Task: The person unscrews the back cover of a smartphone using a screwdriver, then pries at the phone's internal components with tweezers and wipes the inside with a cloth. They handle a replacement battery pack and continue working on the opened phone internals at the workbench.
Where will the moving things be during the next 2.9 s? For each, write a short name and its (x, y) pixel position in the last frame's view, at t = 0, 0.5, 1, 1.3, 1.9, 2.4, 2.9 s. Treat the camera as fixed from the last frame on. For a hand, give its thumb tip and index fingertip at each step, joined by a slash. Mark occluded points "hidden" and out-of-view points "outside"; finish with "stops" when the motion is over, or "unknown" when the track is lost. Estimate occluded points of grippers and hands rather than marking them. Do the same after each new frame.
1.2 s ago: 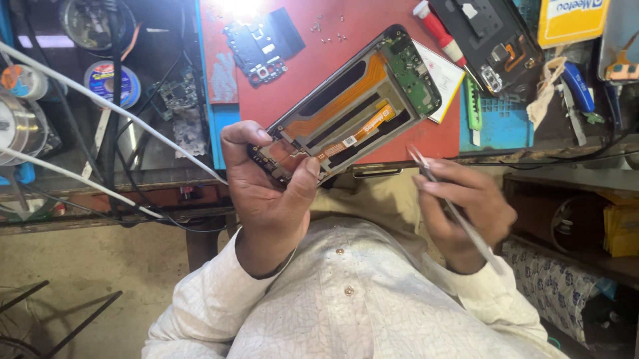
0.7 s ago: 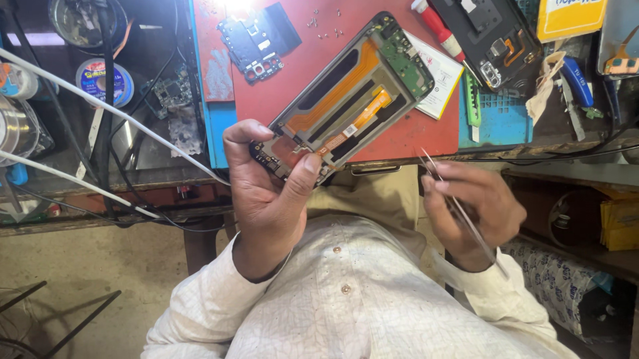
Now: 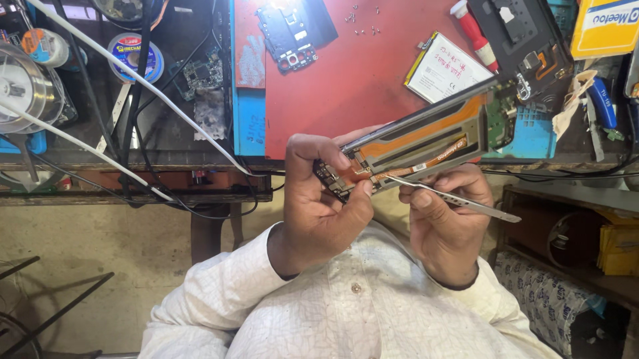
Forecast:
opened smartphone with orange flex cables: (419, 142) (419, 144) (423, 139) (422, 136) (410, 117) (362, 106) (344, 137)
metal tweezers: (452, 198) (449, 202) (452, 203) (456, 209) (479, 196) (615, 153) (545, 49)
left hand: (368, 187)/(338, 164) (366, 184)/(332, 165) (374, 181)/(336, 159) (369, 177)/(334, 155) (373, 179)/(330, 143) (335, 173)/(279, 136) (312, 173)/(285, 137)
right hand: (422, 199)/(441, 190) (415, 201)/(434, 196) (422, 203)/(441, 195) (425, 205)/(443, 200) (455, 193)/(465, 186) (601, 147)/(630, 135) (527, 84)/(548, 63)

